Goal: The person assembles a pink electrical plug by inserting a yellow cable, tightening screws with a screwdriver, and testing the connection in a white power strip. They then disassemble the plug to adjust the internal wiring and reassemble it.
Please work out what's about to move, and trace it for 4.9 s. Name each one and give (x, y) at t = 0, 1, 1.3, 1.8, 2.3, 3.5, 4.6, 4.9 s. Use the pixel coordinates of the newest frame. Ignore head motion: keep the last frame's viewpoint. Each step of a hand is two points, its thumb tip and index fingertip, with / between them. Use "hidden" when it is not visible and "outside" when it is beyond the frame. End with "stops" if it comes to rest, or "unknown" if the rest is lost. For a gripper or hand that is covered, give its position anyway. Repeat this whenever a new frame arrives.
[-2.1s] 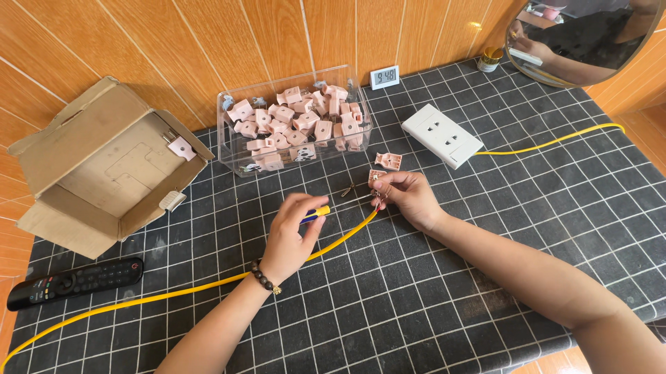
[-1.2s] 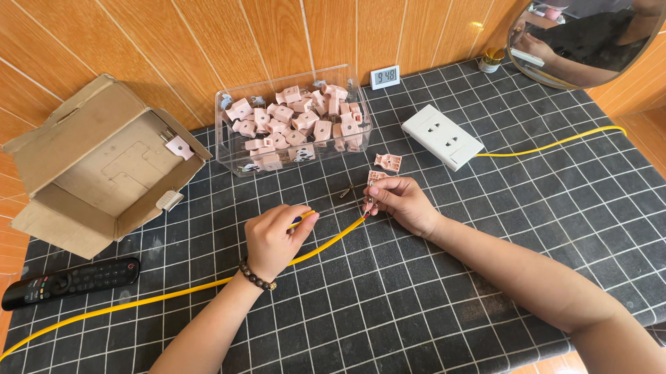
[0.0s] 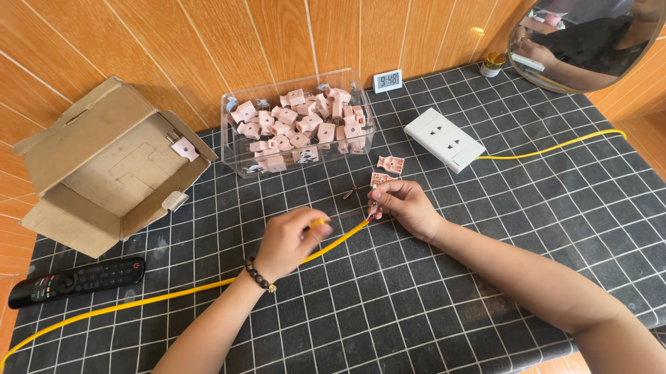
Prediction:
yellow-handled screwdriver: (321, 221) (305, 209) (298, 204) (309, 214) (345, 263) (342, 265) (327, 256) (327, 255)
yellow cable: (189, 291) (174, 278) (172, 274) (164, 279) stops
pink plug cover half: (390, 164) (390, 164) (390, 164) (390, 164) (390, 164) hidden (372, 228) (390, 192)
metal plug pin: (375, 202) (371, 201) (370, 202) (363, 205) (358, 248) (356, 246) (349, 235) (348, 235)
left hand: (326, 223)/(328, 221) (311, 212)/(302, 206) (302, 210)/(293, 203) (311, 213)/(302, 215) (350, 251)/(359, 240) (345, 249)/(348, 248) (339, 236)/(343, 236) (338, 237)/(342, 237)
right hand: (371, 191)/(367, 196) (373, 186)/(367, 196) (371, 191)/(366, 193) (366, 208)/(359, 201) (355, 247)/(350, 234) (390, 184)/(386, 167) (355, 238)/(352, 225) (373, 198)/(377, 187)

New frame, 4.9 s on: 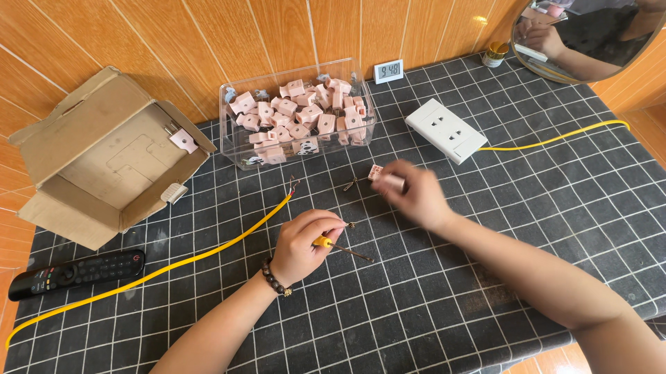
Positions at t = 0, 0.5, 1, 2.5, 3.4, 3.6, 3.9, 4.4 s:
yellow-handled screwdriver: (330, 244) (331, 245) (331, 246) (334, 246) (326, 227) (329, 207) (330, 202) (334, 211)
pink plug base half: (376, 172) (376, 172) (378, 178) (359, 226) (369, 201) (379, 183) stops
pink plug cover half: (392, 182) (402, 142) stops
metal plug pin: (351, 224) (352, 225) (351, 226) (351, 228) (357, 194) (371, 171) stops
left hand: (340, 226)/(344, 226) (341, 228)/(345, 227) (341, 227)/(345, 227) (342, 229)/(346, 229) (338, 223)/(333, 208) (332, 215)/(327, 196) (328, 211)/(327, 198) (331, 217)/(331, 207)
right hand: (375, 188)/(379, 177) (394, 166)/(396, 151) (375, 187)/(372, 179) (355, 234)/(351, 224) (364, 203)/(360, 198) (375, 185)/(372, 184) (376, 180)/(375, 177) (377, 182)/(375, 179)

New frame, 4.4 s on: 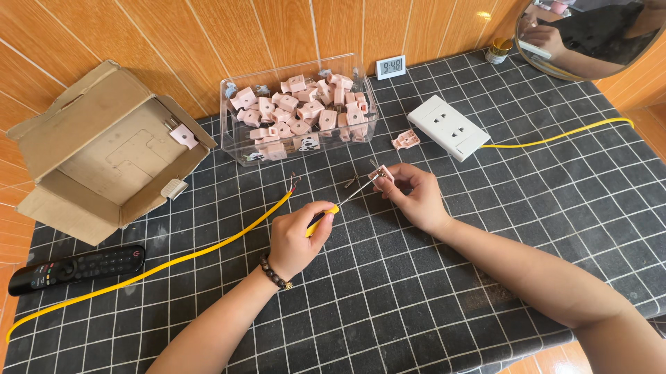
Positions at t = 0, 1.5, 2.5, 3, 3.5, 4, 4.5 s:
yellow-handled screwdriver: (334, 209) (332, 204) (336, 208) (335, 209) (353, 231) (357, 233) (357, 235)
pink plug base half: (381, 178) (381, 185) (381, 185) (381, 187) (363, 198) (358, 207) (358, 210)
metal plug pin: (375, 166) (369, 175) (369, 175) (368, 176) (352, 193) (347, 203) (345, 206)
left hand: (331, 214)/(331, 204) (326, 211)/(340, 207) (330, 215)/(338, 205) (329, 217)/(342, 209) (344, 235)/(356, 234) stops
right hand: (377, 179)/(376, 177) (379, 189)/(382, 185) (377, 190)/(381, 186) (377, 191)/(381, 187) (362, 199)/(360, 197) (357, 211)/(360, 202) (358, 211)/(359, 207)

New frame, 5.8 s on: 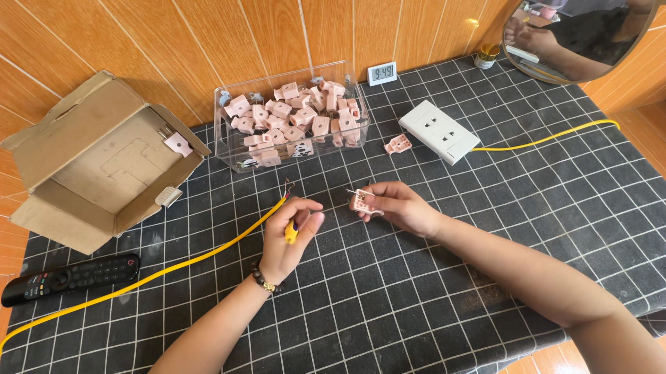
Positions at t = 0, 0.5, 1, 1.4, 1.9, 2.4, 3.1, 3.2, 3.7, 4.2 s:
yellow-handled screwdriver: (291, 235) (315, 243) (315, 249) (320, 252) (320, 267) (320, 265) (294, 238) (287, 231) (336, 218) (330, 215)
pink plug base half: (364, 203) (363, 212) (352, 214) (352, 219) (353, 220) (353, 224) (378, 183) (384, 177) (384, 176) (381, 181)
metal plug pin: (352, 192) (351, 201) (341, 203) (338, 209) (340, 210) (339, 215) (382, 167) (388, 160) (391, 161) hidden
metal plug pin: hidden (342, 221) (339, 217) (339, 222) (343, 222) (342, 225) (374, 168) (378, 161) (382, 159) hidden
left hand: (321, 214)/(320, 208) (334, 225)/(339, 217) (330, 221)/(335, 217) (334, 225)/(340, 221) (334, 228)/(344, 225) (332, 229)/(343, 226) (318, 213)/(326, 198) (313, 208)/(324, 194) (333, 220)/(340, 221) (332, 224)/(333, 208)
right hand: (363, 195)/(354, 207) (361, 204)/(349, 216) (351, 214)/(346, 220) (347, 220)/(345, 226) (347, 220)/(346, 226) (348, 229)/(347, 230) (376, 177)/(374, 184) (381, 171)/(378, 177) (380, 173)/(372, 169) (375, 184)/(372, 179)

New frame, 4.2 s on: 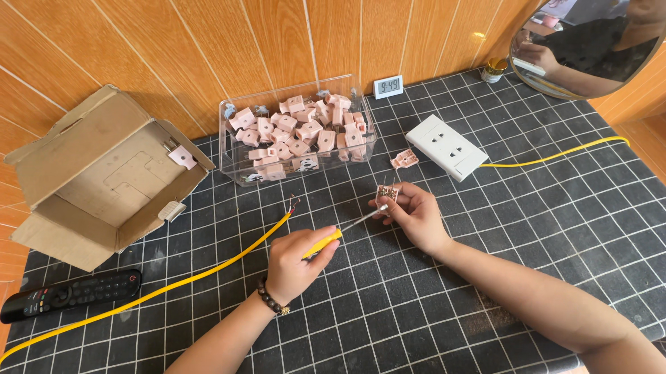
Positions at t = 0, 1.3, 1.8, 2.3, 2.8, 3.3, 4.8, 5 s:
yellow-handled screwdriver: (335, 235) (338, 228) (327, 224) (327, 228) (329, 230) stops
pink plug base half: (386, 197) (379, 203) (384, 184) (395, 166) (400, 172) (370, 238) (355, 238) (355, 238)
pink plug cover half: (404, 159) (404, 159) (404, 159) (403, 173) (402, 185) (362, 252) (349, 239) (352, 238)
left hand: (337, 243)/(338, 227) (330, 237)/(338, 227) (320, 224)/(322, 209) (324, 230)/(327, 223) (324, 234)/(328, 225) (359, 261)/(350, 222) (358, 250)/(349, 223) (356, 250)/(352, 227)
right hand: (380, 201)/(377, 195) (376, 208)/(378, 203) (379, 191)/(383, 182) (396, 175)/(401, 167) (396, 171)/(393, 174) (372, 240)/(352, 243) (359, 219)/(345, 234) (349, 241)/(338, 232)

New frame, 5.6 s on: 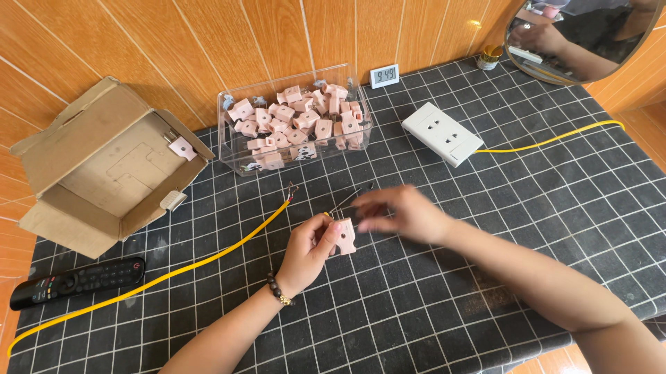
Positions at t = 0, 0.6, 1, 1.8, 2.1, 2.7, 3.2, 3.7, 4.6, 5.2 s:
left hand: (338, 224)/(339, 238) (352, 234)/(351, 242) (342, 224)/(344, 228) (344, 225)/(345, 226) (344, 224)/(344, 227) (336, 218)/(340, 220) (337, 219)/(340, 221) (335, 218)/(339, 220) (339, 223)/(343, 224) (341, 228)/(346, 231)
right hand: (360, 225)/(352, 204) (372, 188)/(373, 181) (347, 227)/(344, 225) (348, 231)/(350, 228) (346, 229)/(350, 226) (352, 222)/(353, 220) (346, 230)/(351, 206) (369, 196)/(365, 191) (378, 201)/(380, 200) (353, 226)/(348, 231)

